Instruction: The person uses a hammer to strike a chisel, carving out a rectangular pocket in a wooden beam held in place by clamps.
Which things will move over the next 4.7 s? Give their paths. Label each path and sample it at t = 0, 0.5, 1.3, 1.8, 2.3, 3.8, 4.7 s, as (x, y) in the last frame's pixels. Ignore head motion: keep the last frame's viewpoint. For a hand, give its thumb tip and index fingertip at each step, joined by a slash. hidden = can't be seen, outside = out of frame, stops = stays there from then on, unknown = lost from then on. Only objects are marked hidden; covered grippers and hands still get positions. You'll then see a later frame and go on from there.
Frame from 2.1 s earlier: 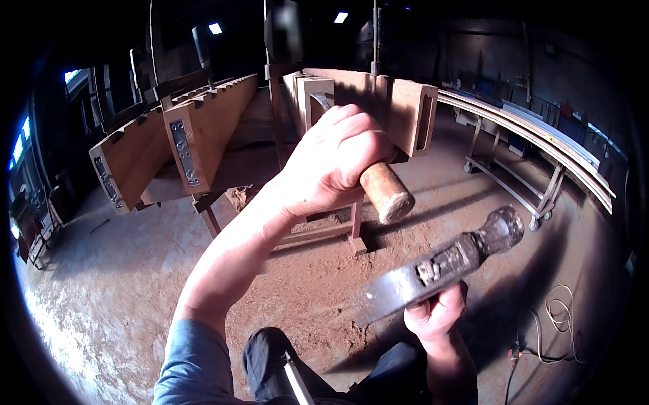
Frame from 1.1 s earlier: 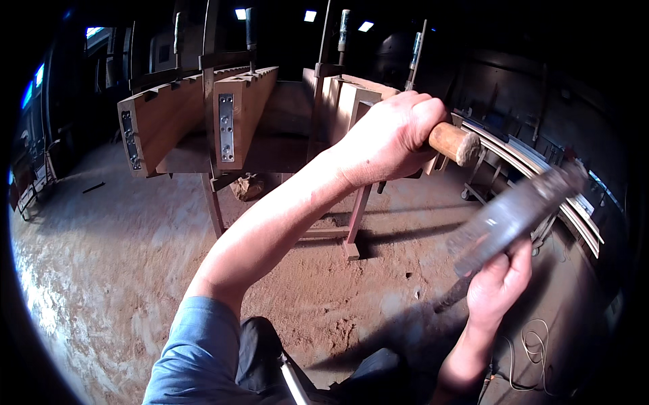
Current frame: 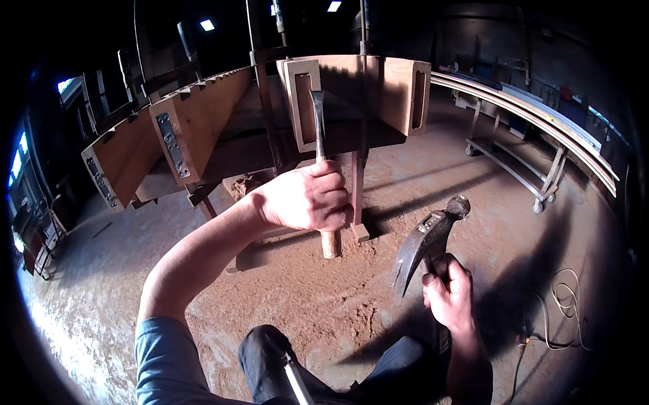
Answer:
chisel with wooden handle: (323, 172) (322, 158) (314, 156) (320, 157) (318, 156) (369, 143) (364, 136)
claw hammer with black handle: (436, 258) (406, 278) (399, 258) (400, 259) (410, 234) (432, 303) (470, 271)
left hand: (334, 211)/(342, 208) (335, 190)/(341, 187) (330, 183)/(338, 181) (338, 180)/(345, 176) (334, 181)/(337, 177) (393, 157)/(384, 145) (398, 156)/(375, 137)
right hand: (419, 275)/(430, 274) (388, 287)/(401, 270) (380, 251)/(386, 255) (379, 252)/(386, 258) (380, 239)/(395, 238) (403, 315)/(413, 305) (426, 294)/(450, 260)

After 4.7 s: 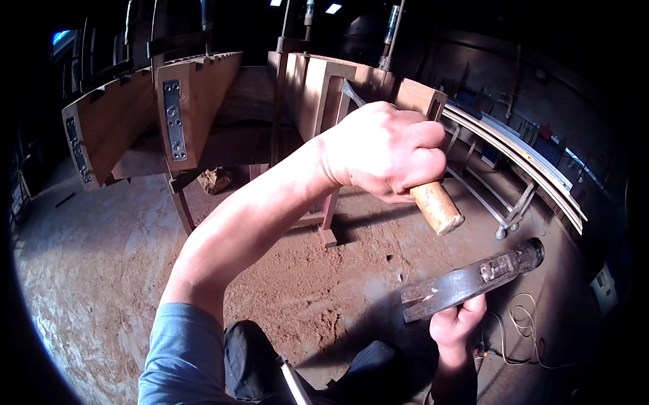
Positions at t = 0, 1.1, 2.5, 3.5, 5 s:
chisel with wooden handle: (401, 159) (403, 143) (400, 151) (412, 129) (326, 163)
claw hammer with black handle: (467, 289) (482, 280) (453, 308) (501, 253) (375, 295)
left hand: (425, 183)/(414, 163) (444, 160)/(438, 133) (429, 159)/(444, 154) (434, 131)/(443, 118) (325, 205)/(332, 201)
right hand: (430, 307)/(446, 278) (465, 284)/(460, 285) (429, 323)/(433, 312) (480, 259)/(471, 240) (346, 308)/(360, 290)

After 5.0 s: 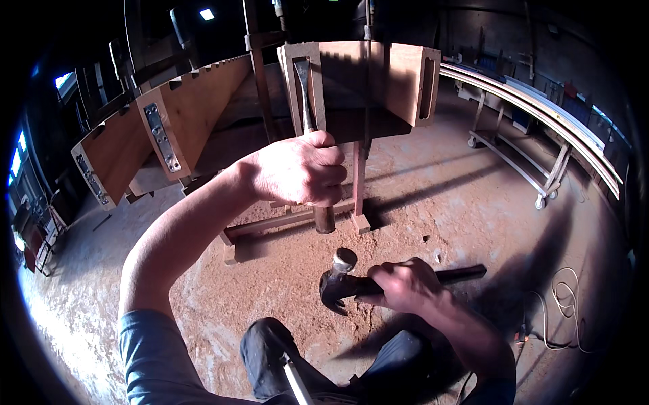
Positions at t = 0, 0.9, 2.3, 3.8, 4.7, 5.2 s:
chisel with wooden handle: (313, 148) (309, 157) (475, 170) (453, 130) (458, 126) (459, 122)
claw hammer with black handle: (390, 283) (409, 279) outside (450, 394) (500, 358) (488, 294)
left hand: (320, 192)/(325, 187) (337, 224)/(335, 215) (502, 216)/(526, 203) (480, 168)/(482, 156) (479, 159)/(484, 147) (481, 158)/(486, 142)
right hand: (359, 298)/(375, 278) (387, 292)/(401, 278) outside (435, 390)/(439, 400) (463, 348)/(474, 346) (444, 279)/(465, 279)

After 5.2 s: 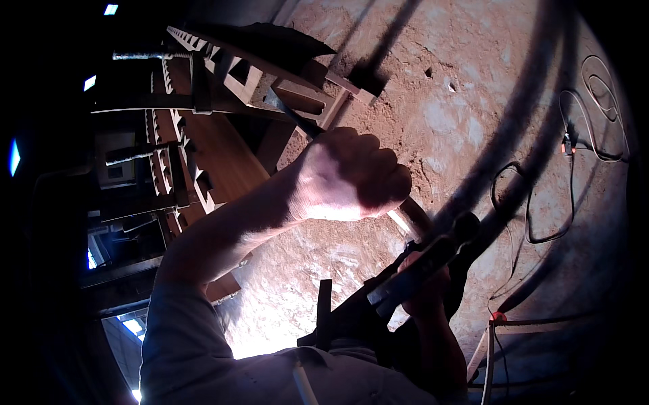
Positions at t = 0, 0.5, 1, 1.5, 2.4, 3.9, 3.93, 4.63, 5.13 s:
chisel with wooden handle: (348, 161) (350, 165) (346, 148) (378, 274) (403, 276) (379, 117) (376, 118) (388, 127) (366, 120)
claw hammer with black handle: (426, 268) (426, 285) (448, 268) (475, 319) (507, 274) (462, 157) (463, 157) stops
left hand: (388, 179)/(383, 176) (384, 185)/(382, 181) (385, 167)/(381, 169) (405, 288)/(416, 286) (432, 273)/(429, 270) (413, 123)/(407, 126) (411, 123)/(405, 127) (420, 124)/(431, 134) (394, 115)/(409, 128)
right hand: (388, 273)/(402, 269) (378, 279)/(394, 273) (419, 277)/(427, 264) (465, 330)/(471, 322) (503, 288)/(504, 281) (459, 180)/(466, 184) (459, 181)/(466, 184) (463, 185)/(471, 188) (464, 185)/(471, 185)

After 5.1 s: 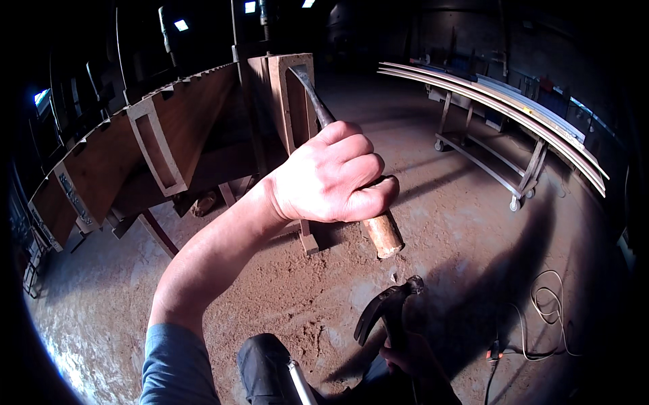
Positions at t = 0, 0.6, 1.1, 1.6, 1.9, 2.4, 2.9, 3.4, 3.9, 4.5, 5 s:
chisel with wooden handle: (347, 160) (334, 162) (331, 165) (329, 165) (329, 165) (321, 168) (326, 167) (341, 166) (347, 163) (360, 151) (370, 119)
claw hammer with black handle: (393, 324) (397, 325) (396, 327) (395, 327) (394, 326) (394, 325) (392, 322) (422, 301) (433, 284) (445, 274) (440, 229)
left hand: (372, 185)/(389, 185) (357, 185)/(373, 189) (354, 192)/(368, 193) (352, 192)/(368, 194) (350, 193)/(364, 195) (343, 199)/(356, 197) (358, 190)/(363, 193) (362, 184)/(370, 181) (369, 176)/(378, 168) (386, 158)/(391, 141) (403, 138)/(402, 111)
right hand: (378, 350)/(386, 355) (379, 350)/(387, 353) (379, 349)/(388, 356) (378, 349)/(386, 354) (378, 349)/(386, 353) (378, 347)/(385, 352) (377, 347)/(384, 349) (393, 324)/(400, 312) (383, 312)/(404, 278) (382, 299)/(412, 261) (401, 283)/(405, 269)

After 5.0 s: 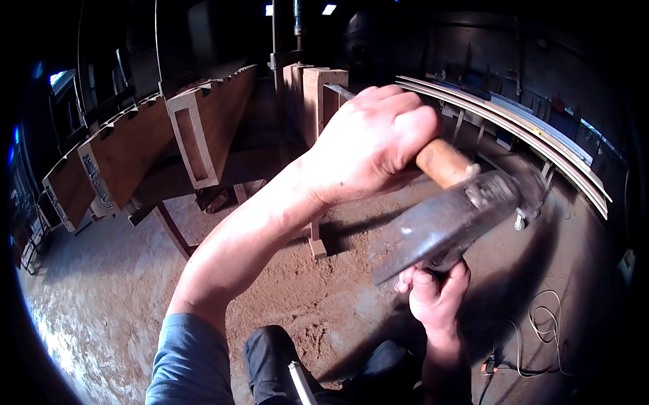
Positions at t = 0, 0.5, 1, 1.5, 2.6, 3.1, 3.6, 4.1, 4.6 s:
chisel with wooden handle: (401, 137) (386, 158) (345, 171) (357, 185) (401, 160) (403, 157) (408, 151) (406, 144) (386, 186)
claw hammer with black handle: (451, 235) (465, 252) (431, 297) (428, 301) (447, 309) (463, 295) (473, 303) (467, 251) (451, 304)
left hand: (426, 155)/(428, 133) (403, 185)/(404, 172) (364, 210)/(371, 203) (375, 219)/(379, 210) (424, 196)/(420, 174) (426, 190)/(422, 168) (433, 181)/(420, 156) (432, 171)/(419, 145) (412, 222)/(424, 215)
right hand: (416, 280)/(418, 270) (426, 295)/(431, 284) (407, 318)/(409, 317) (401, 322)/(408, 319) (416, 328)/(422, 327) (432, 309)/(439, 296) (428, 307)/(440, 288) (434, 294)/(440, 280) (422, 322)/(428, 320)

